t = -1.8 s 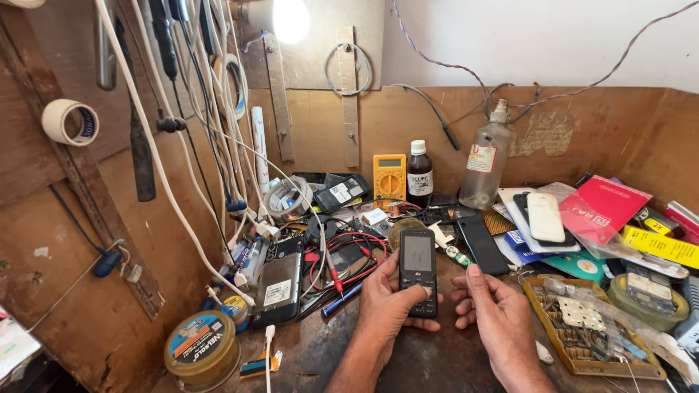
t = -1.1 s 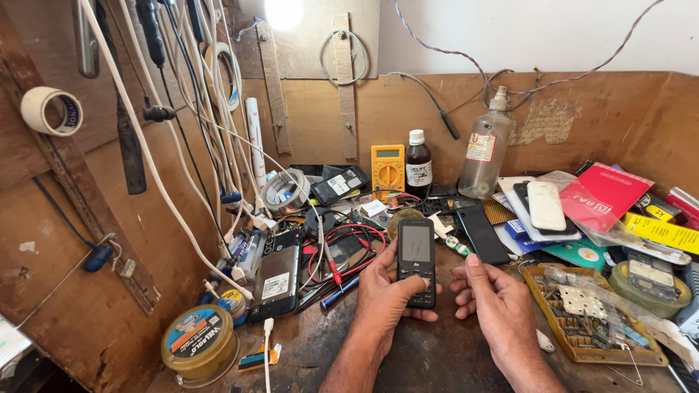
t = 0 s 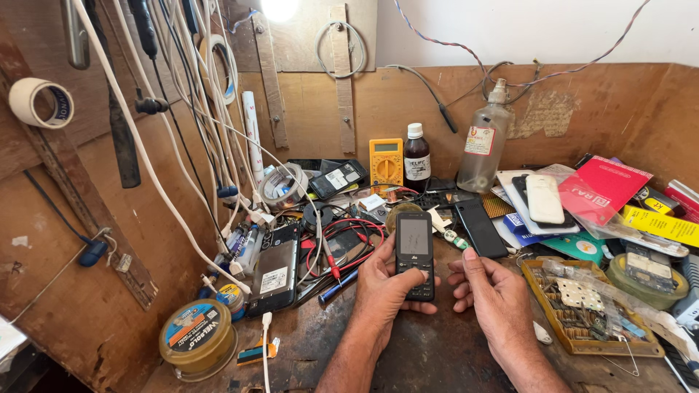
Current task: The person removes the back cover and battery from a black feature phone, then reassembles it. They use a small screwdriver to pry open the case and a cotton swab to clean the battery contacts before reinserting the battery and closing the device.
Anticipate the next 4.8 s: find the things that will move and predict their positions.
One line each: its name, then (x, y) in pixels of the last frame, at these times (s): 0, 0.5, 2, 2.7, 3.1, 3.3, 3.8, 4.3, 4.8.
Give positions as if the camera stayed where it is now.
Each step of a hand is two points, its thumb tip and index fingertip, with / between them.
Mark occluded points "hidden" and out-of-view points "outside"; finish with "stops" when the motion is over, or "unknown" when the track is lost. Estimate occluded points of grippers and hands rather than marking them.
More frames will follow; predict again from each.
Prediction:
black feature phone: (415, 255) (417, 263) (417, 259) (417, 256) (415, 256) (415, 256) (407, 254) (393, 260) (425, 280)
left hand: (423, 273)/(407, 227) (425, 279)/(418, 235) (426, 273)/(415, 231) (425, 273)/(417, 229) (423, 273)/(414, 228) (422, 272)/(415, 228) (414, 254)/(406, 231) (383, 229)/(402, 248) (401, 242)/(440, 262)
right hand: (470, 253)/(452, 268) (447, 263)/(437, 272) (440, 266)/(436, 266) (442, 266)/(434, 270) (442, 265)/(433, 272) (443, 265)/(435, 272) (446, 264)/(433, 273) (449, 264)/(438, 268) (451, 265)/(448, 260)

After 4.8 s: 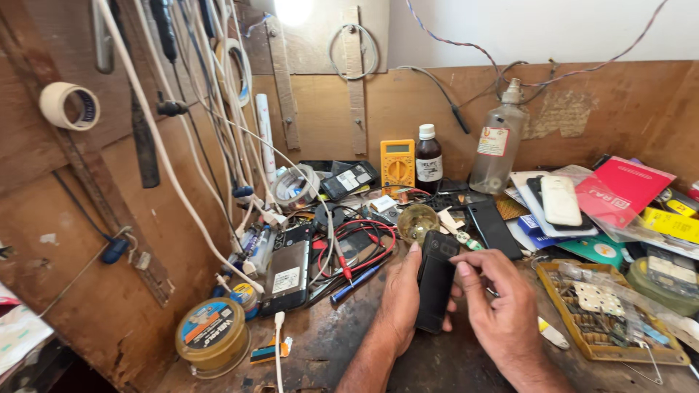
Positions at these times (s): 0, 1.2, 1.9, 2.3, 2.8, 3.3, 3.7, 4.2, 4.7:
black feature phone: (436, 281) (444, 285) (446, 290) (445, 280) (442, 289) (428, 307) (429, 305) (429, 305) (434, 311)
small blue screwdriver: (356, 283) (356, 283) (356, 283) (356, 283) (356, 283) (366, 277) (375, 272) (385, 266) (500, 238)
left hand: (412, 243)/(451, 264) (427, 249)/(457, 279) (427, 252)/(455, 281) (440, 248)/(455, 270) (409, 253)/(402, 255) (363, 288)/(362, 277) (358, 278)/(358, 264) (380, 259)/(379, 248) (452, 303)/(403, 264)
right hand: (462, 266)/(459, 262) (468, 263)/(466, 269) (465, 260)/(463, 267) (470, 259)/(469, 260) (457, 261)/(459, 261) (440, 273)/(455, 276) (449, 266)/(456, 269) (436, 273)/(446, 265) (478, 253)/(482, 261)

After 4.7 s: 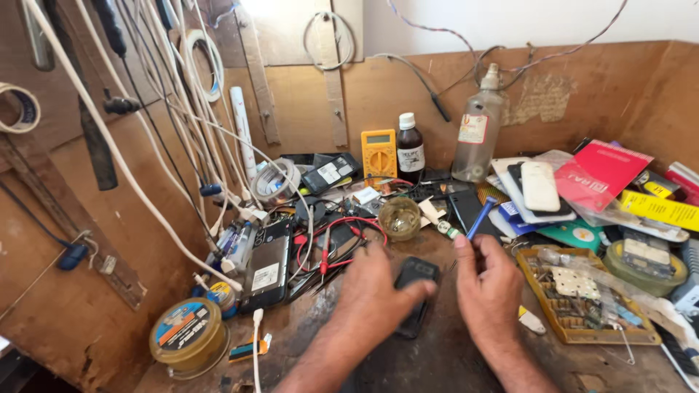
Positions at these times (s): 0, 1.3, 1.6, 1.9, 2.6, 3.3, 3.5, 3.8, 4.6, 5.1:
black feature phone: (415, 297) (405, 256) (405, 259) (406, 260) (403, 257) (405, 256) (406, 258) (402, 254) (404, 262) (408, 265)
small blue screwdriver: (479, 221) (474, 195) (422, 184) (436, 194) (410, 191) (425, 195) (421, 198) (448, 208) (436, 206) (448, 206)
left hand: (432, 289)/(383, 251) (384, 232)/(417, 242) (386, 231)/(417, 240) (387, 233)/(418, 244) (381, 231)/(412, 241) (384, 230)/(411, 241) (384, 231)/(411, 242) (382, 229)/(414, 241) (386, 232)/(412, 245) (391, 234)/(415, 248)
right hand: (458, 237)/(463, 244) (475, 222)/(521, 176) (434, 213)/(462, 160) (445, 216)/(473, 176) (425, 218)/(450, 172) (440, 210)/(470, 167) (439, 215)/(467, 174) (458, 213)/(478, 194) (446, 209)/(474, 177) (451, 216)/(477, 180)

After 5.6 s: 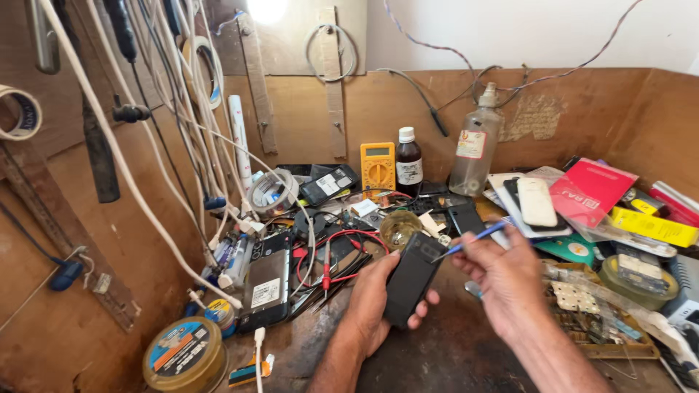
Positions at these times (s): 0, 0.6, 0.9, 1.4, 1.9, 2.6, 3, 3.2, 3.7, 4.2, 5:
small blue screwdriver: (477, 237) (445, 256) (444, 249) (497, 229) (463, 228) (461, 234) (466, 229) (465, 232) (460, 236) (466, 238) (482, 232)
right hand: (474, 238)/(487, 223) (434, 257)/(433, 252) (440, 256)/(436, 257) (493, 221)/(472, 225) (455, 229)/(474, 194) (462, 228)/(470, 208) (462, 225)/(477, 200) (461, 228)/(478, 204) (461, 228)/(469, 211) (464, 231)/(477, 212) (477, 234)/(503, 211)

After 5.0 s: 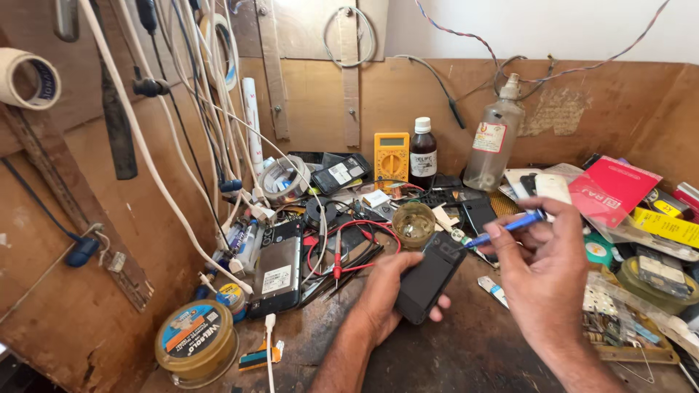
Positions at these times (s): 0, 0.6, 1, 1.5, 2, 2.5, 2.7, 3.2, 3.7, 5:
black feature phone: (429, 277) (413, 247) (392, 234) (381, 267) (391, 274) (399, 278) (399, 278) (401, 283) (393, 279) (412, 286)
small blue screwdriver: (503, 229) (499, 293) (469, 287) (459, 290) (455, 301) (472, 309) (462, 308) (444, 302) hidden (454, 288)
left hand: (416, 251)/(440, 266) (420, 257)/(412, 248) (376, 225)/(368, 230) (371, 228)/(381, 238) (358, 226)/(388, 232) (366, 230)/(398, 232) (366, 229)/(398, 233) (374, 228)/(406, 241) (361, 230)/(394, 241) (386, 233)/(401, 245)
right hand: (498, 231)/(527, 207) (483, 290)/(495, 284) (473, 297)/(483, 284) (463, 295)/(483, 297) (451, 301)/(478, 300) (442, 303)/(434, 289) (428, 304)/(425, 289) (420, 305)/(417, 296) (412, 308)/(410, 293) (413, 294)/(429, 290)

